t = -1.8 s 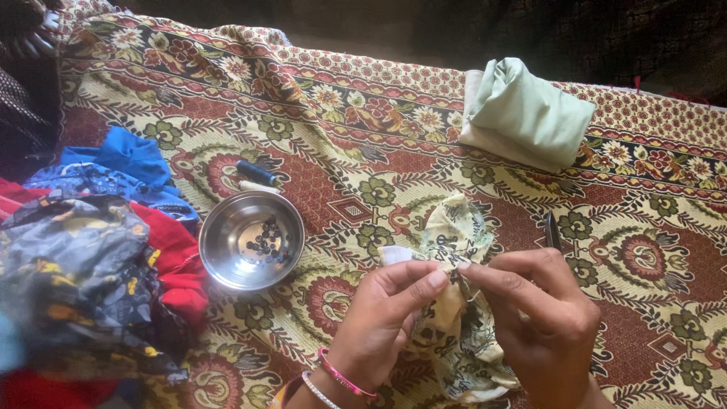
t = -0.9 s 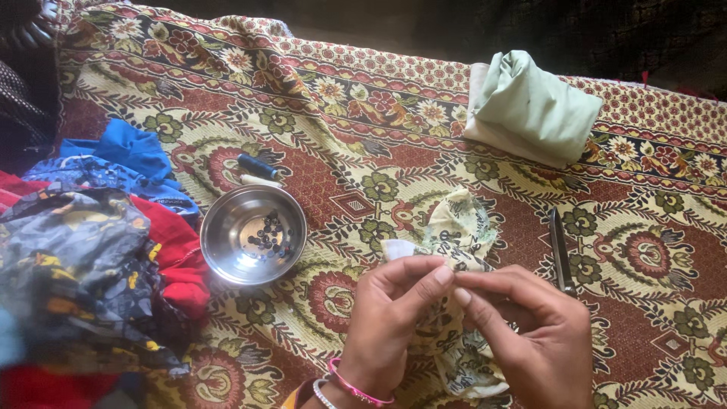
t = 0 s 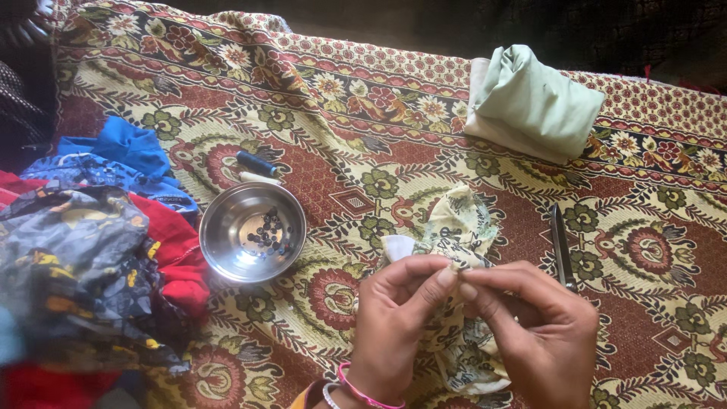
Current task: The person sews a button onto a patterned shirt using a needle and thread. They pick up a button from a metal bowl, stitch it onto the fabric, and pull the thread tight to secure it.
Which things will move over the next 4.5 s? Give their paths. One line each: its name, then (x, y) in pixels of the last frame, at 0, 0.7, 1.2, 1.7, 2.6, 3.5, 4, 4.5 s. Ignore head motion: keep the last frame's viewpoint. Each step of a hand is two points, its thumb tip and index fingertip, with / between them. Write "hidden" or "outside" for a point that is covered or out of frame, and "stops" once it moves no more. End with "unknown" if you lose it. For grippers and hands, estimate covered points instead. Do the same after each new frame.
cream patterned shirt: (460, 309) (469, 305) (468, 300) (460, 303) stops
sewing needle with white thread: (458, 270) (452, 262) (445, 215) (441, 218) (643, 166) (479, 255) (479, 225) (469, 228)
left hand: (449, 275)/(456, 265) (445, 273)/(449, 268) (426, 258)/(431, 254) (431, 269)/(435, 263) (410, 256)/(412, 254) (386, 237)/(393, 243) (420, 264)/(427, 264) (424, 270)/(431, 269)
right hand: (469, 293)/(468, 274) (465, 255)/(461, 252) (476, 217)/(460, 208) (456, 208)/(452, 209) (654, 169)/(646, 167) (493, 270)/(487, 260) (488, 248)/(479, 227) (481, 223)/(477, 224)

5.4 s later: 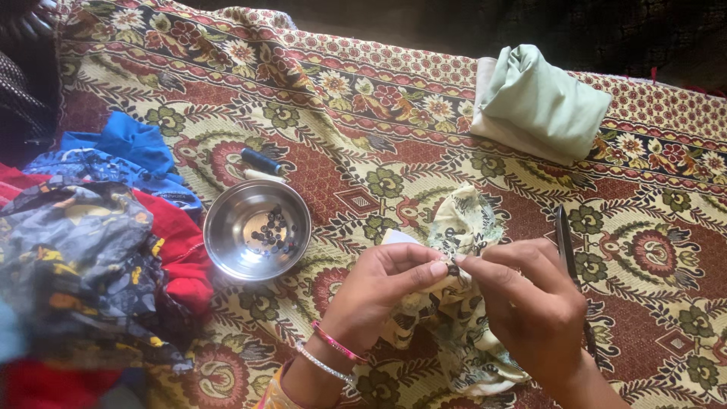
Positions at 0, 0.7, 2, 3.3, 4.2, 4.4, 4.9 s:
cream patterned shirt: (460, 298) (453, 297) (452, 300) (460, 290) (450, 304) (453, 312) (438, 286)
sewing needle with white thread: (456, 260) (451, 261) (430, 264) (669, 242) (430, 251) hidden hidden
left hand: (439, 268)/(447, 263) (437, 266)/(447, 265) (433, 269)/(437, 262) (377, 224)/(374, 220) (424, 240)/(429, 246) (425, 253)/(429, 254) (245, 251)/(240, 246)
right hand: (477, 267)/(468, 253) (475, 271)/(463, 253) (455, 269)/(447, 257) (685, 240)/(670, 244) (435, 256)/(438, 244) (435, 268)/(425, 241) (413, 230)/(429, 207)

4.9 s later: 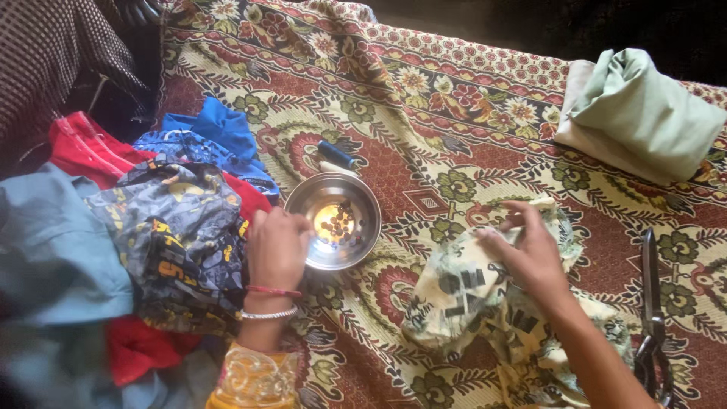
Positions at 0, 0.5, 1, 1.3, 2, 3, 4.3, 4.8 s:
sewing needle with white thread: hidden hidden hidden hidden (436, 242) (450, 238) (451, 237) (460, 233)
small black button: hidden hidden hidden (363, 235) (426, 237) (447, 240) stops
left hand: (312, 234)/(308, 229) (330, 233)/(332, 237) (333, 227)/(335, 234) (358, 237)/(355, 229) (418, 242)/(423, 231) (444, 245)/(450, 232) (433, 239)/(443, 235) (436, 241)/(448, 243)
right hand: (484, 235)/(503, 211) (492, 241)/(506, 215) (489, 250)/(497, 227) (489, 254)/(495, 233) (451, 256)/(448, 242) (455, 242)/(456, 233) (471, 242)/(472, 224) (477, 238)/(481, 220)

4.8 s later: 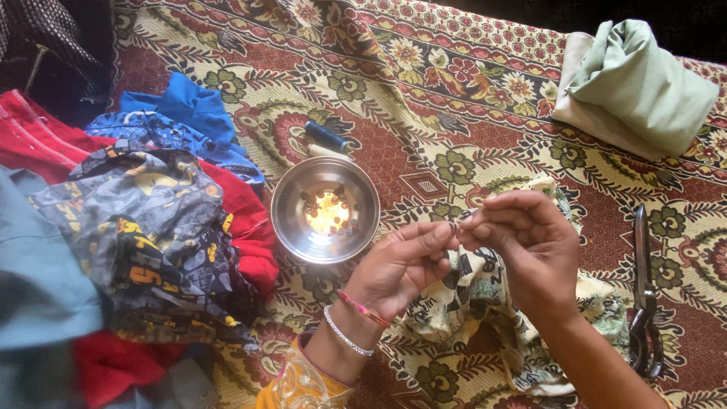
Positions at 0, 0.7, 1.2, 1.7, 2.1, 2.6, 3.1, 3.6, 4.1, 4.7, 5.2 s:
cream patterned shirt: (505, 293) (505, 293) (505, 293) (524, 286) (512, 290) (514, 289) (513, 290) (517, 294) stops
sewing needle with white thread: (465, 220) (467, 243) (505, 258) outside hidden hidden hidden hidden hidden hidden (512, 278)
small black button: (456, 227) (464, 250) (496, 258) (472, 241) (481, 256) (477, 253) (480, 256) (488, 259) (483, 246) (482, 254) (507, 277)
left hand: (438, 230)/(450, 231) (468, 252)/(469, 252) (498, 266)/(496, 262) (474, 242)/(469, 238) (481, 260)/(477, 252) (480, 255)/(473, 248) (480, 259)/(478, 253) (484, 262)/(477, 258) (470, 256)/(465, 247) (467, 257)/(461, 244) (494, 280)/(484, 262)
right hand: (483, 225)/(488, 205) (489, 260)/(474, 242) (520, 269)/(513, 256) outside (524, 296)/(541, 256) (602, 291)/(588, 280) (529, 302)/(513, 299) (660, 320)/(630, 315) (686, 293)/(657, 294) (582, 286)/(599, 273) (510, 295)/(520, 276)

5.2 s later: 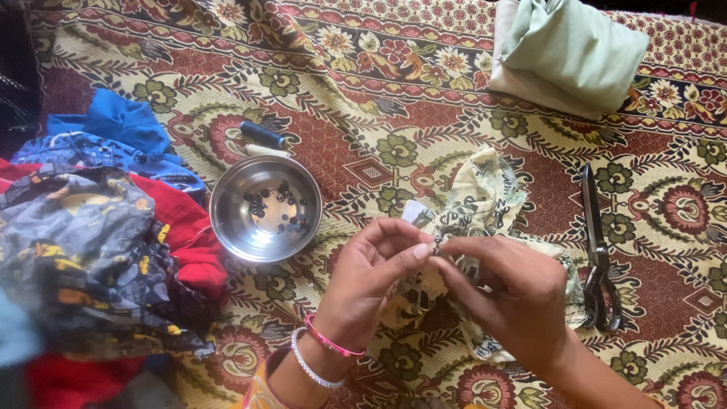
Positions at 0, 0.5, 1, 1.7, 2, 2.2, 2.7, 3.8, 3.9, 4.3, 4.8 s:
cream patterned shirt: (471, 264) (466, 264) (467, 261) (466, 265) (466, 264) (465, 263) (465, 262) (462, 259) stops
sewing needle with white thread: (438, 245) (444, 254) (448, 256) (453, 260) (454, 263) (451, 262) (459, 257) (457, 251) (456, 250) (447, 254) (442, 254)
small black button: (436, 245) (438, 252) (438, 246) (442, 263) (446, 254) (443, 251) (446, 251) (454, 255) (454, 255) (447, 260) hidden
left hand: (422, 250)/(417, 234) (424, 257)/(422, 242) (421, 251)/(419, 237) (433, 276)/(439, 266) (431, 270)/(443, 262) (423, 253)/(441, 262) (435, 256)/(444, 256) (448, 273)/(452, 253) (447, 275)/(451, 254) (442, 274)/(447, 257) (430, 259)/(428, 241)
right hand: (439, 262)/(445, 243) (456, 258)/(455, 254) (458, 282)/(468, 250) (472, 266)/(472, 254) (471, 273)/(472, 256) (473, 277)/(474, 261) (485, 269)/(479, 254) (482, 265)/(473, 246) (482, 263)/(471, 244) (475, 262)/(461, 243) (447, 265)/(445, 251)

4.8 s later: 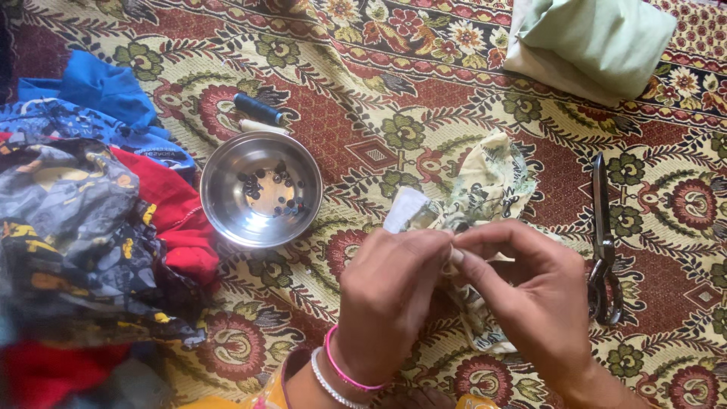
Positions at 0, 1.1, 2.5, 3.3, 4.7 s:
cream patterned shirt: (477, 250) (498, 259) (481, 261) (477, 262) (475, 260)
sewing needle with white thread: (453, 244) (575, 99) (458, 239) (450, 240) outside
small black button: hidden hidden (457, 253) (457, 255) (395, 189)
left hand: (445, 253)/(444, 234) (446, 264)/(451, 260) (441, 267)/(442, 252) (446, 264)/(444, 251) (387, 199)/(387, 185)
right hand: (458, 256)/(456, 241) (603, 104)/(589, 101) (465, 242)/(463, 236) (460, 248)/(456, 247) outside

